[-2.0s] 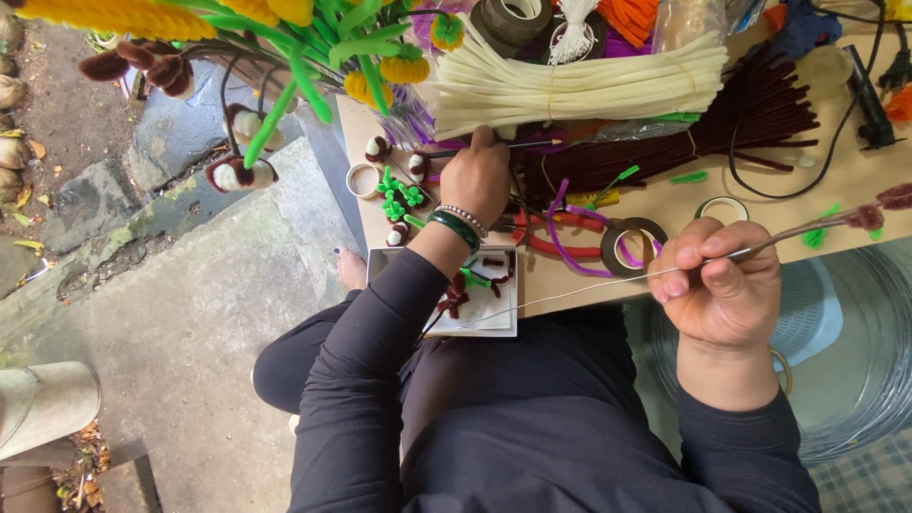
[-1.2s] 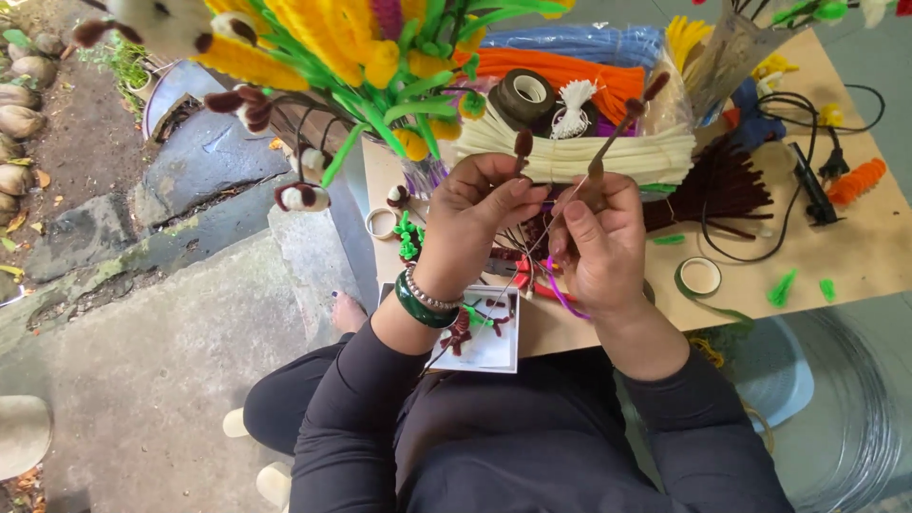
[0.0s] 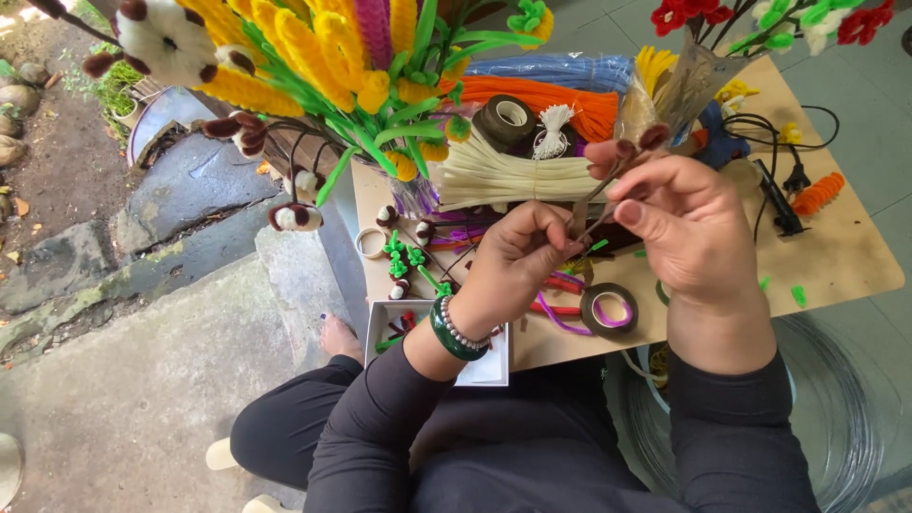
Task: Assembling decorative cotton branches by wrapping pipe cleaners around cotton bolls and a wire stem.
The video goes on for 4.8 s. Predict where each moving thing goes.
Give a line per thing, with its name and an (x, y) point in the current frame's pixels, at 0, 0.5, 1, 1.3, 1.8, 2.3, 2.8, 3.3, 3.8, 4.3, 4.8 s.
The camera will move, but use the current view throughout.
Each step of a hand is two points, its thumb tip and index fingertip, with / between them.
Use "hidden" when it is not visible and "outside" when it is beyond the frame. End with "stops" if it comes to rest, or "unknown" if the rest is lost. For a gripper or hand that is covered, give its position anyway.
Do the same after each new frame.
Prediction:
wire stem with brown buds: (581, 208) (577, 205) (595, 212) (609, 222) (625, 225) (616, 225) (590, 211) (590, 226) (583, 226) (572, 228) (600, 268)
small brown bud sprig: (634, 194) (628, 175) (642, 188) (659, 198) (677, 199) (665, 202) (631, 198) (642, 202) (623, 200) (619, 210) (641, 244)
left hand: (571, 244)/(559, 248) (579, 237)/(554, 226) (579, 233)/(568, 231) (592, 250)/(579, 250) (602, 239)/(603, 229) (599, 237)/(602, 228) (565, 222)/(574, 217) (586, 247)/(580, 227) (571, 243)/(573, 229) (560, 242)/(566, 241) (578, 282)/(584, 286)
right hand: (620, 203)/(619, 188) (613, 185)/(610, 177) (621, 196)/(625, 188) (622, 204)/(646, 193) (644, 218)/(657, 208) (635, 221)/(648, 205) (569, 229)/(595, 198) (583, 221)/(596, 213) (572, 229)/(577, 218) (565, 242)/(575, 220) (593, 285)/(584, 258)

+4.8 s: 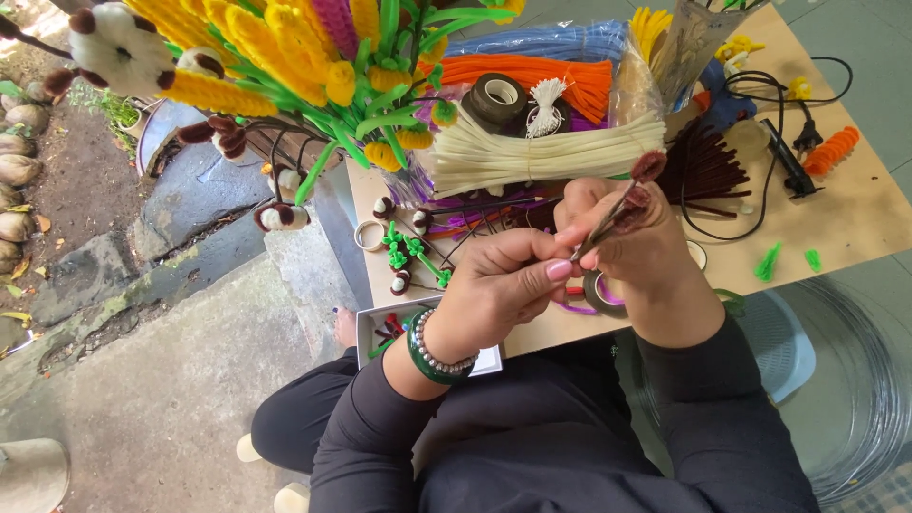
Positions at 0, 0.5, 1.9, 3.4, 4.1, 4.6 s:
wire stem with brown buds: (587, 245) (593, 214) (602, 212) (623, 258) (637, 219) (620, 217)
small brown bud sprig: (627, 218) (628, 193) (648, 191) (652, 235) (697, 199) (677, 178)
left hand: (565, 262)/(572, 265) (578, 233)/(586, 232) (582, 223)/(593, 234) (607, 274)/(605, 269) (619, 243)/(617, 232) (606, 235)/(608, 222)
right hand: (580, 264)/(570, 236) (580, 227)/(589, 216) (592, 218)/(585, 202) (603, 266)/(603, 256) (622, 228)/(620, 222) (620, 226)/(605, 200)

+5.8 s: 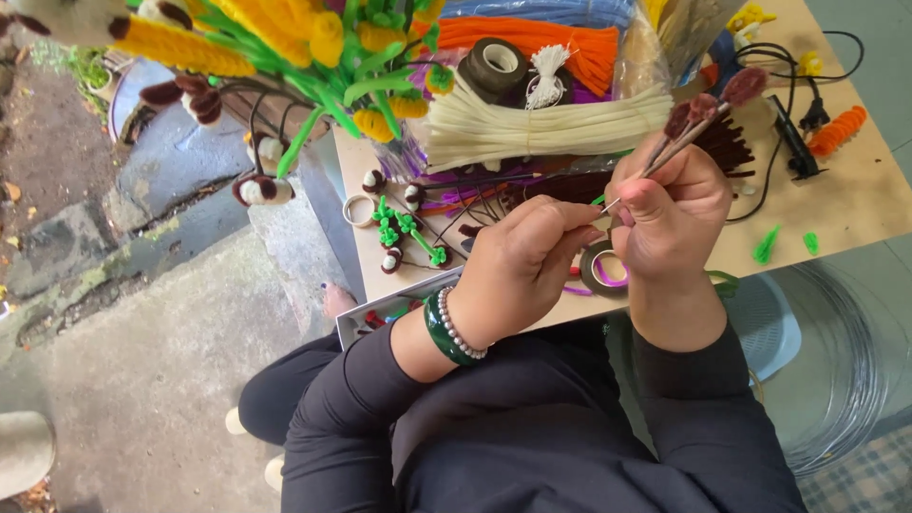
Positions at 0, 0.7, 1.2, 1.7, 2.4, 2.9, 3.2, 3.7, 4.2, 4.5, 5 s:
wire stem with brown buds: (641, 174) hidden hidden (647, 201) (536, 139) (528, 154) (525, 159) (529, 158) (521, 169) (522, 180) (523, 178)
small brown bud sprig: (678, 121) hidden hidden hidden (551, 78) (550, 107) (551, 117) (553, 119) (546, 129) stops
white and brown cotton boll on a short stem: hidden hidden (416, 321) (418, 268) (430, 84) (495, 90) (471, 125) (493, 140) (470, 139) (469, 127) (467, 151)
shallow white cardboard box: (413, 318) (384, 331) (412, 332) stops
left hand: (593, 224)/(595, 214) (430, 289)/(431, 288) (423, 335)/(407, 351) (441, 338)/(445, 340) (514, 165)/(505, 128) (502, 188)/(512, 153) (508, 198)/(508, 161) (514, 197)/(516, 160) (510, 200)/(514, 175) (510, 207)/(515, 193) (506, 212)/(509, 193)

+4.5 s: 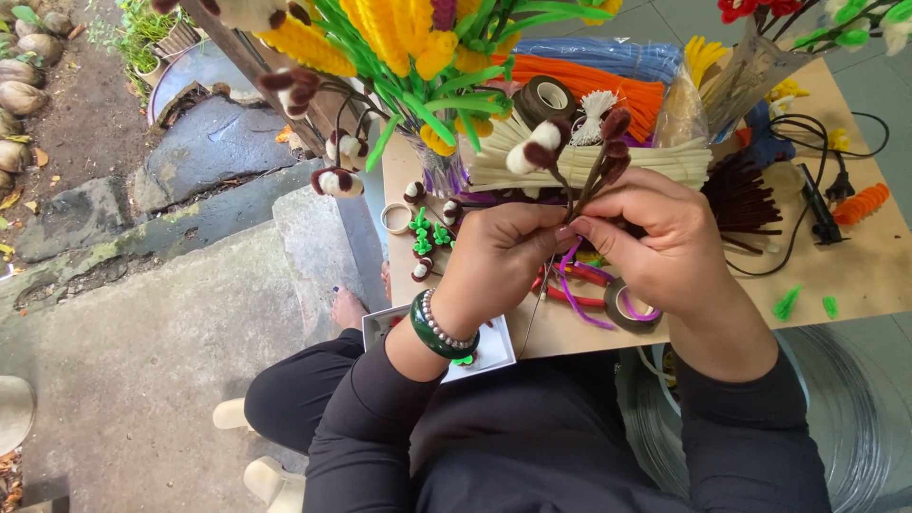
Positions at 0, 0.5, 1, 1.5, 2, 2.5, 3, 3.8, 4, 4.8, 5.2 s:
wire stem with brown buds: (581, 202) (583, 201) (587, 201) (583, 207) (585, 201) (602, 214) (590, 200) (593, 183) (598, 181) stops
small brown bud sprig: (614, 167) (613, 162) hidden hidden hidden hidden (597, 152) hidden hidden (608, 146) (601, 145)
white and brown cotton boll on a short stem: (539, 148) (533, 169) (541, 175) (499, 225) (520, 221) (610, 330) (630, 320) (578, 304) (572, 304) (501, 215) (542, 108)
left hand: (565, 226)/(570, 214) (560, 230)/(564, 213) (575, 232)/(576, 219) (574, 225)/(571, 219) (563, 227)/(553, 208) (589, 250)/(573, 245) (577, 236)/(580, 241) (586, 218)/(569, 219) (589, 220)/(573, 220) (586, 221)/(577, 207) (565, 210)/(573, 193)
right hand: (571, 218)/(577, 213) (590, 190)/(590, 194) (602, 187)/(582, 189) (590, 218)/(599, 213) (604, 220)/(610, 221) (627, 211)/(604, 209) (586, 219)/(598, 209) (621, 167)/(599, 181) (620, 170)/(588, 181) (598, 188)/(594, 168) (596, 180)/(584, 166)

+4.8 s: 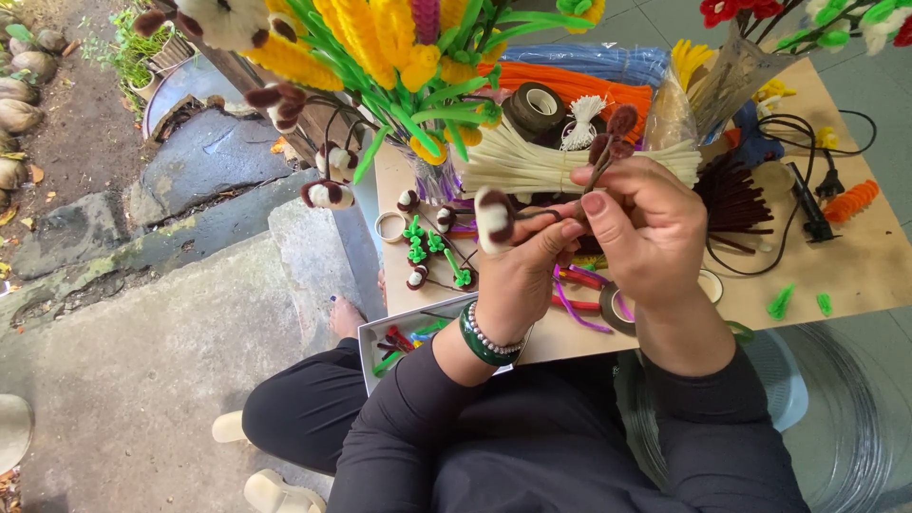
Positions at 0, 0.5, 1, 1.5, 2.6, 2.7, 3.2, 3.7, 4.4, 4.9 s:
wire stem with brown buds: (590, 185) (594, 185) (579, 191) (592, 195) (581, 198) (580, 198) (588, 222) (675, 203) (690, 199) (691, 201)
small brown bud sprig: (598, 150) (591, 149) (588, 151) (586, 154) (580, 174) (576, 174) (585, 188) (703, 156) (724, 164) hidden
white and brown cotton boll on a short stem: (494, 219) (532, 114) (480, 174) (524, 145) (510, 154) (506, 160) (525, 163) (620, 119) (637, 126) (534, 238)
shallow white cardboard box: (435, 345) (435, 345) (435, 345) (435, 345) (435, 345) (435, 345) (435, 345) (435, 345) (435, 345) (409, 337)
left hand: (579, 224)/(569, 210) (558, 213)/(565, 196) (565, 213)/(561, 199) (574, 217)/(571, 204) (570, 219)/(565, 205) (569, 219)/(565, 208) (578, 240)/(572, 229) (659, 232)/(653, 222) (661, 223)/(665, 217) (400, 337)/(397, 329)
right hand: (589, 191)/(585, 171) (587, 183)/(575, 170) (615, 175)/(581, 153) (607, 193)/(607, 155) (576, 206)/(581, 188) (579, 212)/(581, 192) (582, 234)/(578, 213) (668, 216)/(676, 188) (678, 205)/(679, 196) unknown

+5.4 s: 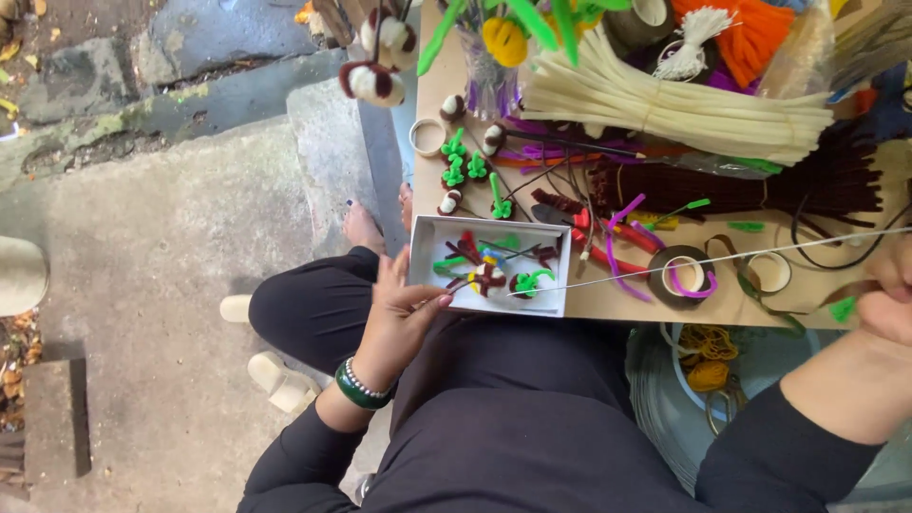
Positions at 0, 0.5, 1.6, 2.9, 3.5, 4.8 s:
wire stem with brown buds: (833, 180) (823, 181) (721, 172) (741, 178) (732, 188) (741, 194)
small brown bud sprig: hidden hidden (795, 151) (818, 157) (812, 148) (834, 156)
left hand: (450, 298)/(454, 292) (476, 234)/(490, 166) (682, 186)/(716, 168) (705, 189)/(726, 183) (714, 198)/(729, 194) (711, 216)/(726, 190)

